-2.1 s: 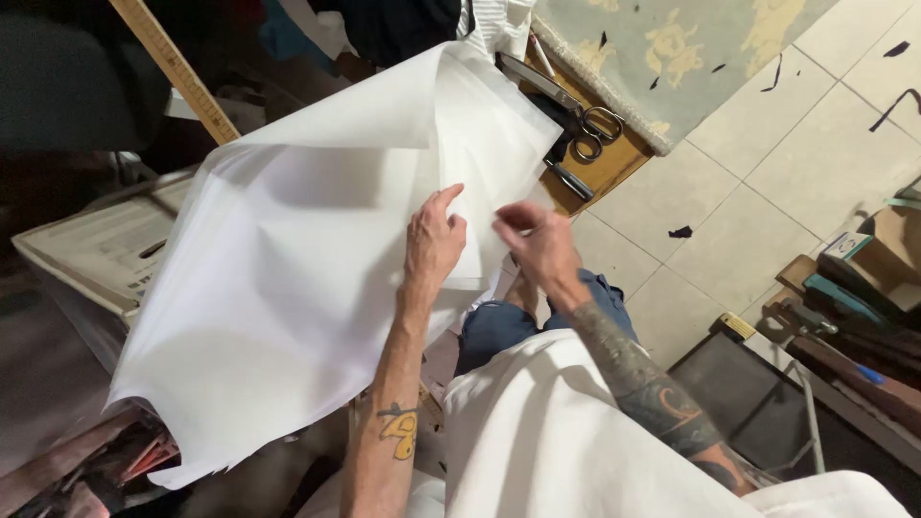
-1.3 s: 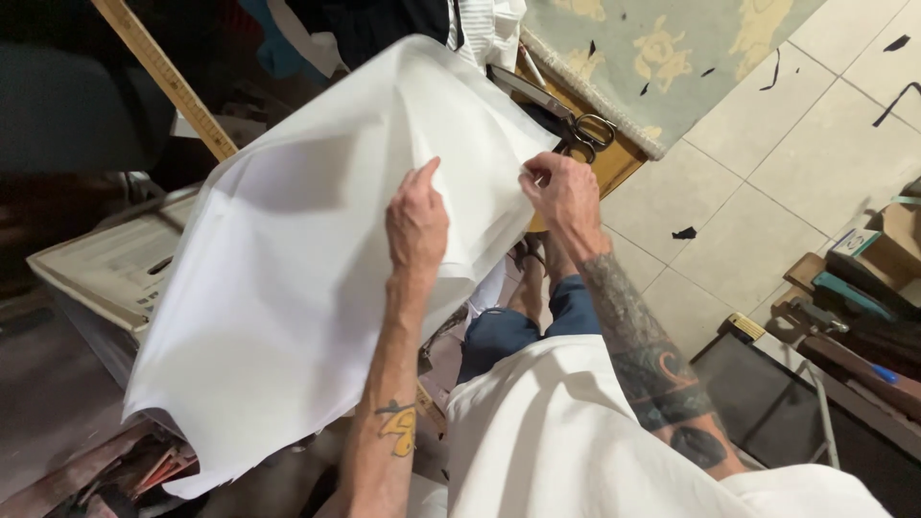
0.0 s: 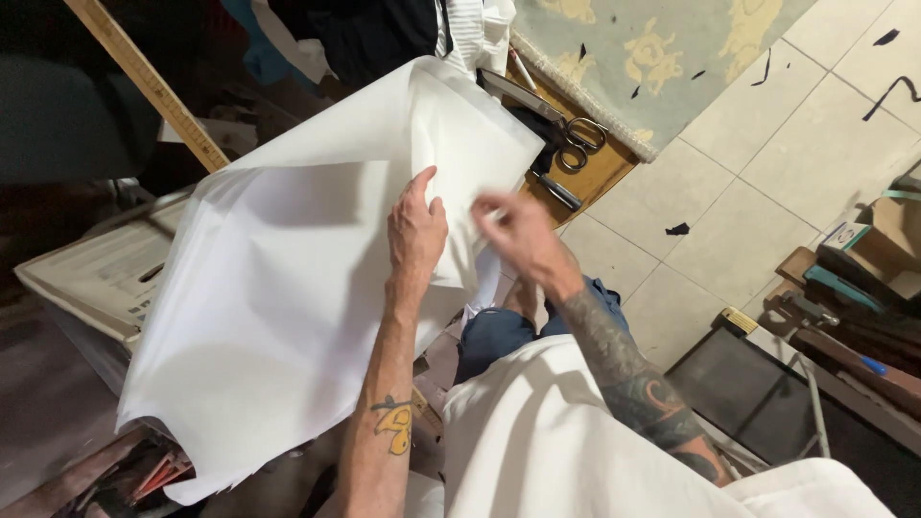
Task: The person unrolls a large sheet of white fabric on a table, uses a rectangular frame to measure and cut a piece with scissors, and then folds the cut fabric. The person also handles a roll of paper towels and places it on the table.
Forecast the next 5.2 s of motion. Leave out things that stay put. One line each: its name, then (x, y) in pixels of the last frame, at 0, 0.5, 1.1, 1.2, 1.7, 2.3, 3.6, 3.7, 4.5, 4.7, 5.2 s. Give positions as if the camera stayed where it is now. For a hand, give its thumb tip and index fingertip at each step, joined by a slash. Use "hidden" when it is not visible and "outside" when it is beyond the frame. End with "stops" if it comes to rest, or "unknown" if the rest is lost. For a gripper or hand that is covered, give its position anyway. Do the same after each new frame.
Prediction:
curled stack of white sheets: (317, 273) (316, 274) (313, 274) (311, 272) (312, 268) (311, 264) (314, 261) (315, 261) (310, 258) (309, 256) (295, 263)
left hand: (437, 202)/(434, 168) (448, 196)/(449, 169) (445, 178)/(440, 176) (442, 179)/(436, 179) (425, 190)/(444, 163) (433, 187)/(425, 156) (431, 193)/(426, 151) (429, 197)/(422, 134) (428, 186)/(410, 149) (428, 185)/(431, 146) (427, 188)/(394, 122)
right hand: (472, 219)/(468, 207) (524, 179)/(530, 170) (462, 211)/(471, 208) (489, 195)/(498, 184) (483, 207)/(487, 192) (510, 174)/(524, 164) (511, 158)/(543, 139) (516, 156)/(531, 147) (496, 178)/(515, 156) (465, 205)/(467, 193) (499, 168)/(507, 149)

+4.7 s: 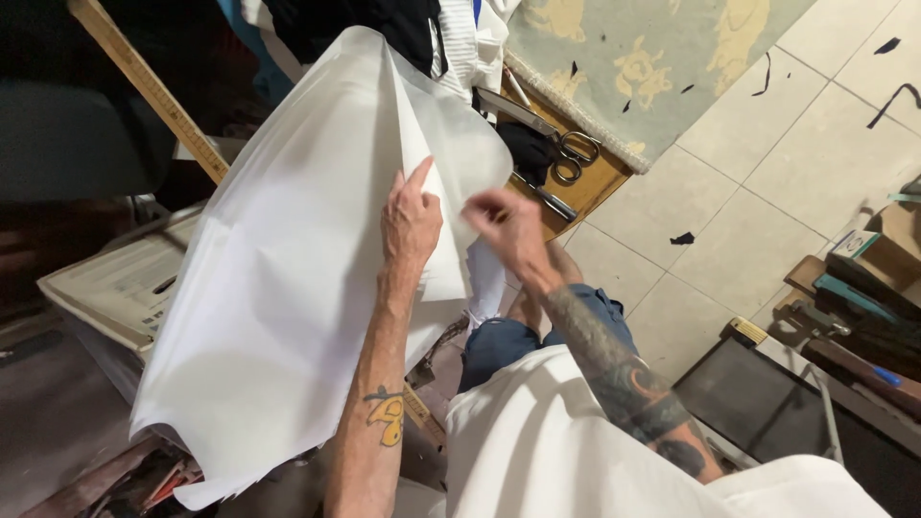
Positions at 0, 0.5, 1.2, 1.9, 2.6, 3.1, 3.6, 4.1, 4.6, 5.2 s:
curled stack of white sheets: (314, 268) (299, 275) (436, 196) stops
rectangular plastic hoop frame: hidden hidden outside outside (635, 44) (635, 44) (635, 44) (635, 44) (635, 44) (641, 35)
left hand: (428, 198)/(431, 161) (427, 201)/(394, 139) (681, 125)/(641, 104) outside outside outside outside (678, 30)/(656, 56) outside/(709, 22) (747, 2)/(720, 23)
right hand: (463, 217)/(465, 206) (497, 182)/(505, 163) outside outside outside outside outside outside outside outside

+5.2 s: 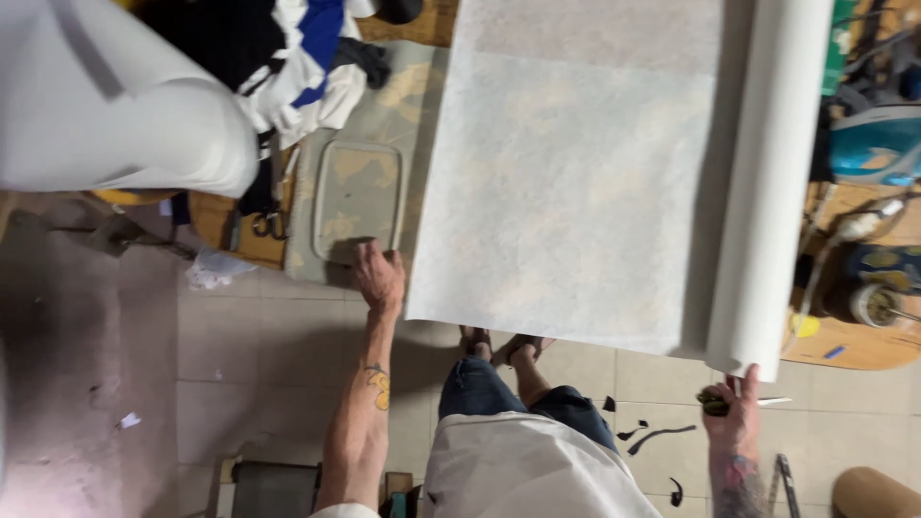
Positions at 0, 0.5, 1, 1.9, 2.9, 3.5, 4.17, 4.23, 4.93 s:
rectangular plastic hoop frame: (358, 204) (337, 194) (509, 290) (503, 270) stops
green-handled scissors: (727, 401) (687, 451) (585, 306) (584, 294) (586, 297) (586, 295) (584, 295) (582, 296) (562, 378)
long roll of white fabric: (770, 184) (743, 278) stops
translucent white fabric sheet: (561, 165) (538, 223) stops
left hand: (395, 251)/(379, 244) (343, 239)/(342, 247) (471, 327)/(467, 309) (442, 300)/(440, 257) (444, 301)/(443, 256) (443, 302)/(443, 256) (441, 302)/(440, 257) (441, 302)/(440, 257) (577, 359)/(579, 353)
right hand: (752, 365)/(738, 364) (696, 410)/(690, 412) (556, 311)/(570, 295) (558, 300)/(567, 294) (560, 300)/(572, 296) (559, 298)/(572, 294) (558, 299)/(569, 295) (558, 298)/(570, 295) (568, 387)/(566, 377)

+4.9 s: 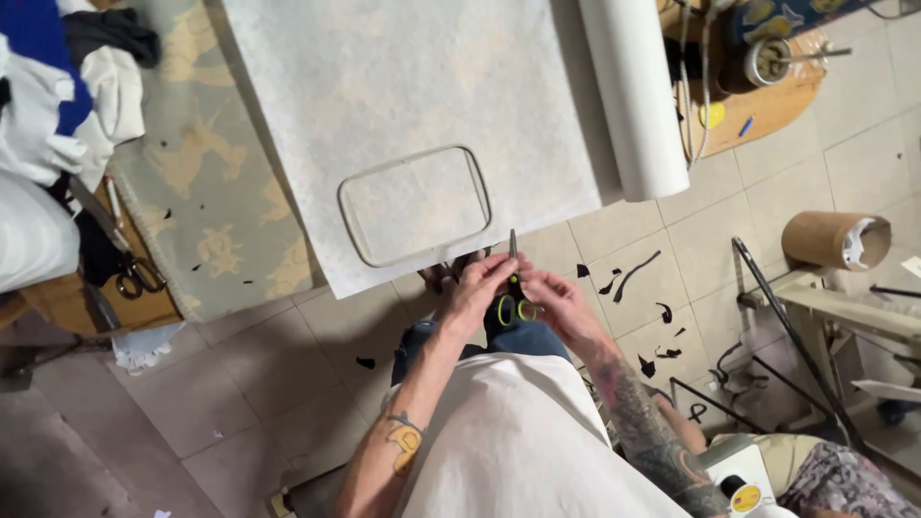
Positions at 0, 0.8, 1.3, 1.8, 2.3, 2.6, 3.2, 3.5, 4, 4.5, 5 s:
green-handled scissors: (514, 283) (562, 287) (554, 274) (548, 258) (546, 254) (547, 254) (547, 254) (546, 245) (535, 193) (526, 142) (522, 122)
translucent white fabric sheet: (403, 122) (403, 122) (403, 122) (403, 122) (419, 155) (415, 151) (410, 152) (407, 151) (402, 142) (397, 120) (385, 79)
left hand: (521, 258)/(522, 249) (536, 244)/(529, 242) (526, 229)/(521, 234) (531, 227)/(524, 233) (532, 223)/(518, 234) (531, 227)/(516, 237) (532, 227)/(519, 234) (531, 229)/(519, 236) (528, 231)/(520, 235) (527, 225)/(520, 238) (297, 77)/(288, 64)
right hand: (526, 287)/(521, 278) (559, 314)/(559, 310) (548, 292)/(556, 300) (542, 275)/(550, 285) (542, 272)/(551, 282) (544, 272)/(551, 284) (545, 273)/(554, 283) (544, 265)/(553, 276) (531, 214)/(541, 226) (520, 160)/(531, 175) (518, 141)/(532, 154)

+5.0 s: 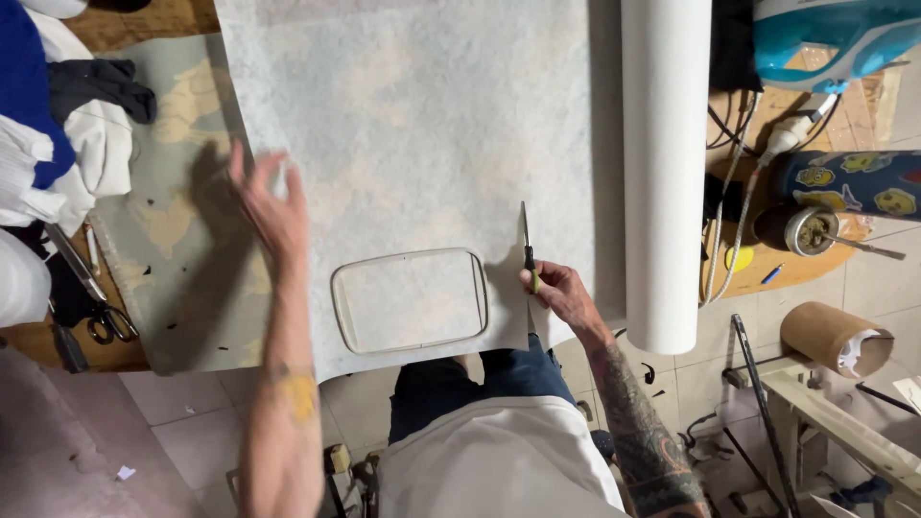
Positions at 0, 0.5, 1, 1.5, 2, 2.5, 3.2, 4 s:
green-handled scissors: (528, 253) (528, 188) (523, 97) outside outside outside outside outside
translucent white fabric sheet: (391, 180) (383, 164) (380, 127) (373, 99) (370, 86) (369, 52) (367, 49) (366, 41)
left hand: (294, 170)/(285, 159) (244, 133)/(232, 116) outside outside outside outside outside outside
right hand: (520, 275)/(531, 289) (518, 219)/(528, 234) (513, 141)/(517, 159) (505, 42)/(511, 68) outside outside outside outside

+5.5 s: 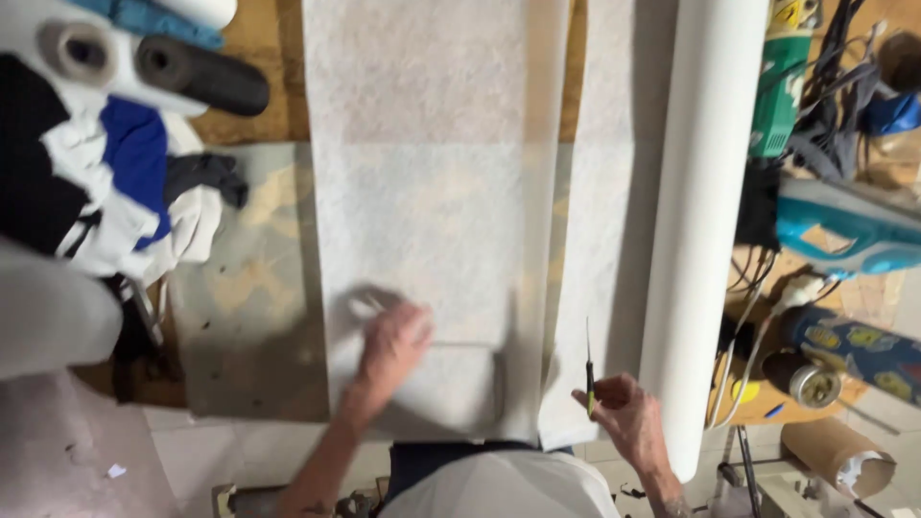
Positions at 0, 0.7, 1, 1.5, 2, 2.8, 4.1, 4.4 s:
rectangular plastic hoop frame: (432, 388) (423, 388) (235, 345) (200, 344) (200, 344) (200, 344) hidden hidden
green-handled scissors: (590, 374) (498, 500) (340, 474) (285, 361) (288, 369) (288, 369) hidden hidden
long roll of white fabric: (699, 230) (699, 230) (699, 230) (699, 230) (699, 230) (609, 167) outside outside
left hand: (429, 326)/(428, 312) (387, 358)/(390, 364) (165, 378)/(168, 367) (204, 401)/(171, 385) (503, 446)/(497, 402) (663, 323)/(638, 288) outside outside
right hand: (579, 400)/(594, 391) outside/(498, 509) (318, 481)/(347, 465) (281, 395)/(285, 395) outside/(665, 515) (654, 361)/(690, 334) outside outside

